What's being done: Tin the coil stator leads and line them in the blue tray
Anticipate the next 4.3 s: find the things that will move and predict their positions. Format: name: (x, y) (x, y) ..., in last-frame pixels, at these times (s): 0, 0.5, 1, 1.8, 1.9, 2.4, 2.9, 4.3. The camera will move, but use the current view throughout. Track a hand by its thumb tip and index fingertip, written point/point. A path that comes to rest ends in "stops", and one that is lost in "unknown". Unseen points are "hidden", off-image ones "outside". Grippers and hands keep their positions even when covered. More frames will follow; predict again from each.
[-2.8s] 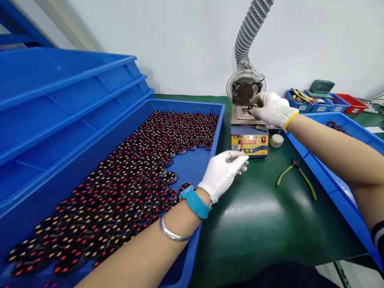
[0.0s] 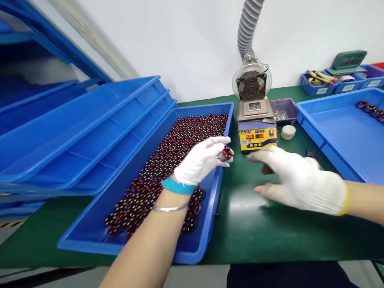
round coil stator with red and copper windings: (227, 154) (257, 159) (246, 154) (254, 154) (255, 152) (255, 149) (253, 156) (254, 153)
left hand: (228, 147)/(230, 141) (256, 159)/(256, 155) (245, 160)/(246, 145) (247, 163)/(248, 166) (245, 159)/(245, 166) (229, 139)/(229, 153) (221, 134)/(232, 159) (239, 146)/(239, 151)
right hand: (260, 189)/(252, 159) (257, 165)/(248, 152) (262, 166)/(255, 161) (258, 159)/(254, 149) (259, 157)/(255, 148) (258, 154)/(255, 146) (258, 161)/(253, 154) (256, 156)/(254, 149)

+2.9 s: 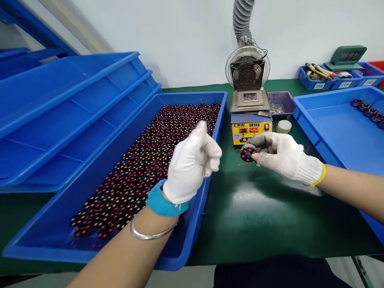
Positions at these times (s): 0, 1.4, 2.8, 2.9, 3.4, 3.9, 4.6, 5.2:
round coil stator with red and copper windings: (247, 153) (248, 150) (253, 82) (253, 78) (245, 97) (222, 127) (256, 73) (255, 77)
left hand: (210, 127)/(223, 156) (232, 142)/(232, 147) (255, 184)/(249, 182) (255, 184)/(250, 182) (245, 147)/(244, 143) (220, 132)/(221, 144) (237, 138)/(236, 147) (244, 143)/(241, 149)
right hand: (253, 159)/(247, 150) (251, 153)/(248, 145) (255, 87)/(254, 81) (255, 84)/(254, 78) (245, 96)/(249, 90) (227, 128)/(226, 122) (254, 79)/(256, 74) (253, 83)/(254, 77)

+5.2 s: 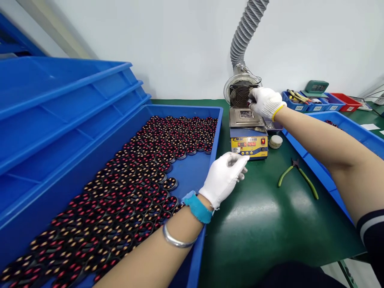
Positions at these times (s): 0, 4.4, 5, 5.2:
round coil stator with red and copper windings: hidden hidden (213, 160) (253, 171)
left hand: (250, 156)/(245, 163) (205, 194)/(202, 174) (219, 159)/(217, 156) (254, 162)/(256, 169)
right hand: (250, 104)/(250, 99) (260, 197)/(252, 191) (259, 188)/(248, 176) (257, 186)/(248, 157)

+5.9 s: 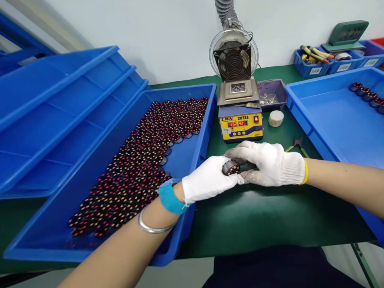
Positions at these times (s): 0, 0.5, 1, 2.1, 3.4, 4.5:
round coil stator with red and copper windings: (230, 168) (230, 155) (235, 151) (232, 148) (239, 162) (236, 160)
left hand: (246, 179)/(238, 179) (234, 145)/(233, 154) (237, 147)/(232, 143) (240, 150)/(234, 143) (249, 170)/(242, 160) (249, 169)/(241, 161)
right hand: (243, 177)/(227, 156) (234, 166)/(235, 148) (236, 169)/(230, 153) (244, 152)/(241, 150) (248, 157)/(245, 155) (249, 157)/(247, 156)

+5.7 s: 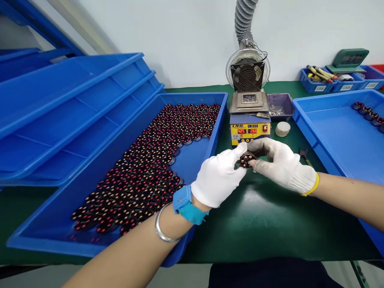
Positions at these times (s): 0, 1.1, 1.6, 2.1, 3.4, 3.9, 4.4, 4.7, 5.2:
round coil stator with red and copper windings: (247, 160) (250, 155) (251, 155) (253, 152) (250, 81) (249, 77) (247, 77) (234, 102) (234, 138)
left hand: (242, 164)/(246, 148) (255, 162)/(244, 171) (246, 150)/(239, 164) (251, 156)/(241, 167) (255, 192)/(252, 183) (255, 192)/(252, 182) (255, 187)/(252, 180) (242, 149)/(238, 139) (230, 142)/(229, 139)
right hand: (251, 164)/(247, 150) (255, 157)/(251, 145) (253, 156)/(249, 145) (255, 156)/(252, 144) (251, 90)/(249, 82) (253, 88)/(249, 78) (255, 86)/(248, 79) (233, 103)/(232, 94) (230, 140)/(230, 138)

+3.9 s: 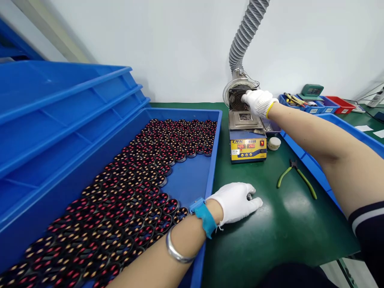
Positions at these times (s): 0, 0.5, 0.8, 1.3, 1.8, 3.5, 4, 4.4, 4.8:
round coil stator with red and copper windings: (245, 101) (244, 100) (236, 121) (240, 152) (252, 100) (287, 127) (366, 157) hidden hidden
left hand: (263, 202)/(256, 194) (263, 198)/(256, 192) (251, 162)/(242, 153) (239, 156)/(236, 153) (246, 158)/(244, 158) unknown
right hand: (249, 109)/(244, 101) (251, 108)/(243, 102) (236, 122)/(234, 114) (237, 154)/(235, 153) (249, 108)/(250, 105) (287, 125)/(285, 122) (368, 160)/(369, 157) (347, 152)/(351, 147) (273, 198)/(262, 184)

